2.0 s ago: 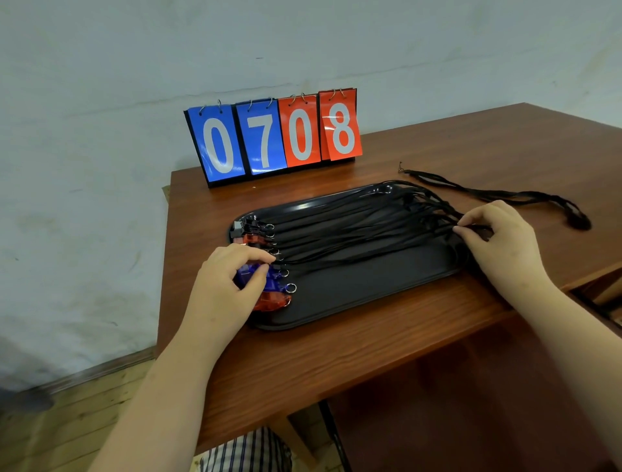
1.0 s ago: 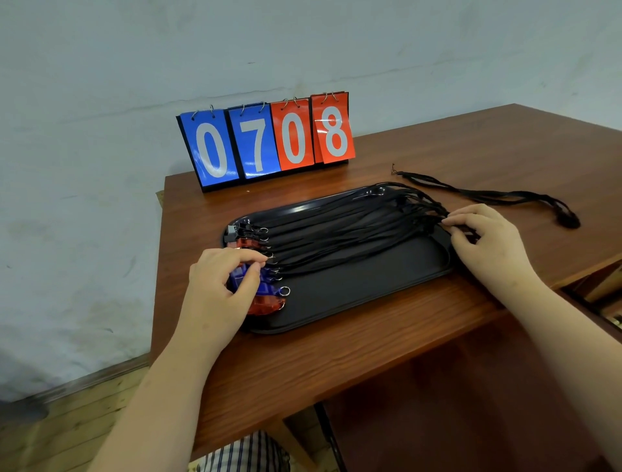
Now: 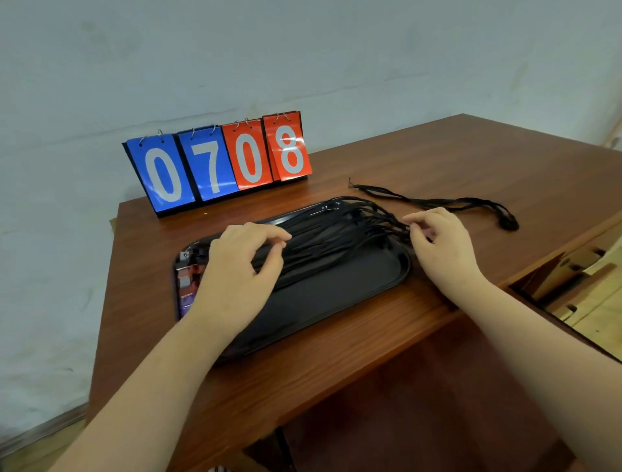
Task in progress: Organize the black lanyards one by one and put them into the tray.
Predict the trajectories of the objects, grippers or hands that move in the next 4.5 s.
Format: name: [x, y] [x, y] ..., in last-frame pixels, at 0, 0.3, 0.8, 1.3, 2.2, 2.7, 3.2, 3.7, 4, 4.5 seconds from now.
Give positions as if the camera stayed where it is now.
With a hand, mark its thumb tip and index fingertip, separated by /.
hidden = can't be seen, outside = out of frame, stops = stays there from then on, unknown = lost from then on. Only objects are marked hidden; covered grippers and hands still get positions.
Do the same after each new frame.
black lanyard: [442, 203] [442, 203] [434, 204] [434, 169] [262, 185] [301, 271] [304, 275] [314, 278] [315, 276] [318, 282]
left hand: [279, 246]/[292, 235] [364, 225]/[377, 219] [386, 232]/[397, 222] [367, 208]/[367, 178] [185, 197]/[198, 228] [198, 289]/[200, 277] [210, 301]/[213, 291] [215, 315]/[229, 308] [218, 314]/[230, 307] [218, 318]/[232, 316]
right hand: [414, 224]/[403, 219] [436, 201]/[435, 193] [426, 212]/[431, 217] [421, 114]/[420, 116] [305, 166]/[301, 171] [387, 246]/[381, 242] [402, 234]/[397, 227] [411, 235]/[401, 232] [414, 237]/[404, 237] [411, 238]/[399, 240]

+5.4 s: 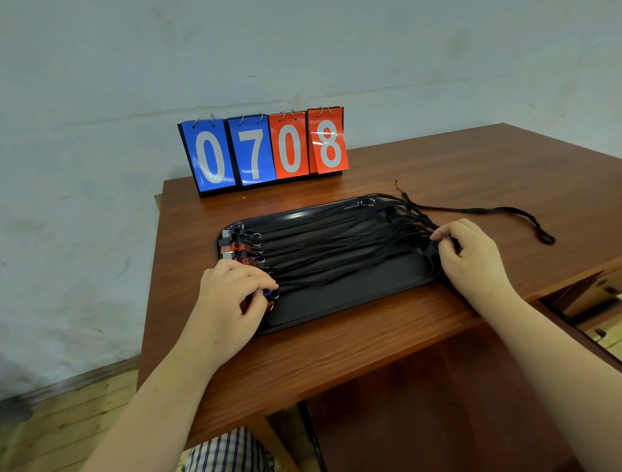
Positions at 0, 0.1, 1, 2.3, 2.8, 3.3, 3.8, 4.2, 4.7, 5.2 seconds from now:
black lanyard: [481, 211] [481, 211] [481, 211] [481, 211] [473, 218] [481, 154] [387, 124] [359, 232] [362, 262] [365, 272]
left hand: [257, 289]/[279, 288] [258, 291]/[280, 287] [244, 279]/[255, 275] [407, 219]/[419, 216] [449, 215]/[455, 206] [453, 165]/[456, 118] [343, 150]/[348, 162] [248, 253]/[267, 235] [269, 288]/[276, 282] [271, 305]/[278, 302]
right hand: [447, 238]/[433, 240] [448, 238]/[433, 240] [454, 238]/[438, 243] [479, 208]/[473, 199] [471, 214]/[473, 218] [489, 124]/[489, 124] [396, 122]/[391, 121] [403, 225]/[394, 224] [437, 244]/[431, 239] [446, 243]/[446, 242]

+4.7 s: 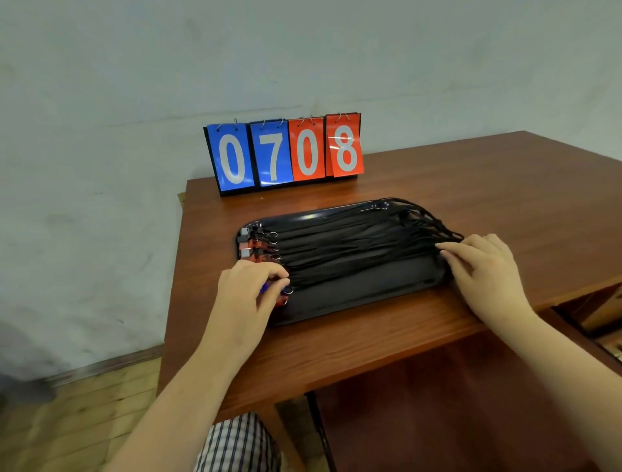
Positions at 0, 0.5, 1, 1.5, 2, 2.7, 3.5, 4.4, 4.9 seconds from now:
black lanyard: [374, 263] [377, 272] [376, 276] [376, 276] [376, 275] [370, 279] hidden hidden hidden
black plastic tray: [344, 259] [344, 259] [344, 259] [344, 259] [344, 259] [344, 259] [344, 261] [365, 305] [363, 305]
left hand: [284, 282]/[291, 277] [285, 299]/[292, 296] [283, 298]/[291, 296] [280, 298]/[291, 298] [277, 285]/[287, 282] [230, 269]/[230, 261] [233, 276]/[236, 276] [239, 319]/[243, 328] [239, 308]/[238, 301]
right hand: [449, 248]/[443, 243] [458, 248]/[458, 247] [459, 250]/[458, 249] [462, 252]/[459, 249] [466, 253]/[460, 249] [447, 253]/[453, 253] [454, 259]/[460, 261] [496, 300]/[508, 304] [497, 298]/[497, 337]

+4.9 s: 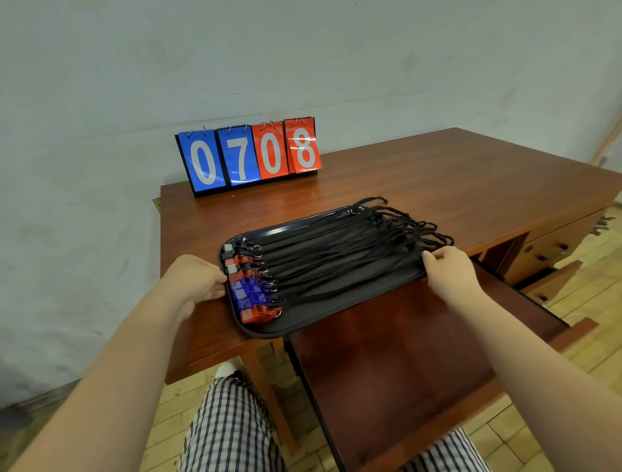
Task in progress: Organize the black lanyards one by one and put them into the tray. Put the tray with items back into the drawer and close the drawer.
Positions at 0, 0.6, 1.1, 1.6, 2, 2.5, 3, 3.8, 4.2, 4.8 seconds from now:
black plastic tray: [326, 268] [358, 232] [444, 238] [489, 317] [506, 357] [502, 378] [448, 357] [415, 343] [413, 341] [413, 334]
wide wooden desk drawer: [406, 350] [406, 350] [406, 350] [406, 350] [406, 350] [406, 350] [406, 350] [406, 350] [406, 350] [407, 376]
left hand: [223, 279]/[222, 274] [247, 230]/[246, 234] [311, 230]/[308, 231] [357, 308]/[362, 312] [382, 350]/[384, 353] [388, 379]/[386, 379] [349, 369]/[344, 372] [322, 354]/[321, 353] [325, 351]/[310, 341] [376, 346]/[365, 360]
right hand: [425, 250]/[427, 278] [486, 213]/[485, 232] [613, 215]/[593, 233] outside outside outside [574, 328]/[565, 336] [521, 317]/[518, 323] [526, 319]/[523, 326] [506, 309]/[521, 312]

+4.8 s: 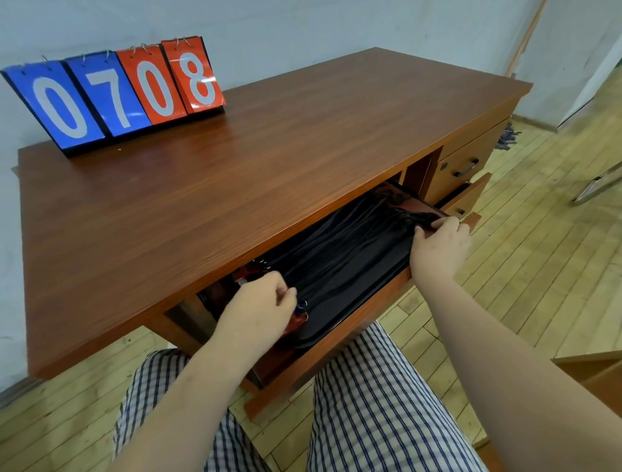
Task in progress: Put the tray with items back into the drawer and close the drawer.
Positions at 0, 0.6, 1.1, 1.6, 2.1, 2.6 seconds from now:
black plastic tray: [332, 266] [325, 251] [317, 239] hidden hidden hidden
wide wooden desk drawer: [340, 307] [335, 271] [321, 253] [298, 246] [294, 247] [298, 257]
left hand: [295, 285]/[285, 302] [321, 310]/[315, 301] [283, 301]/[299, 269] [270, 285]/[281, 239] [265, 287]/[283, 239] [259, 282]/[282, 259]
right hand: [421, 226]/[434, 225] [395, 226]/[398, 224] [347, 224]/[371, 210] [319, 225]/[346, 209] [312, 228]/[342, 209] [329, 228]/[341, 226]

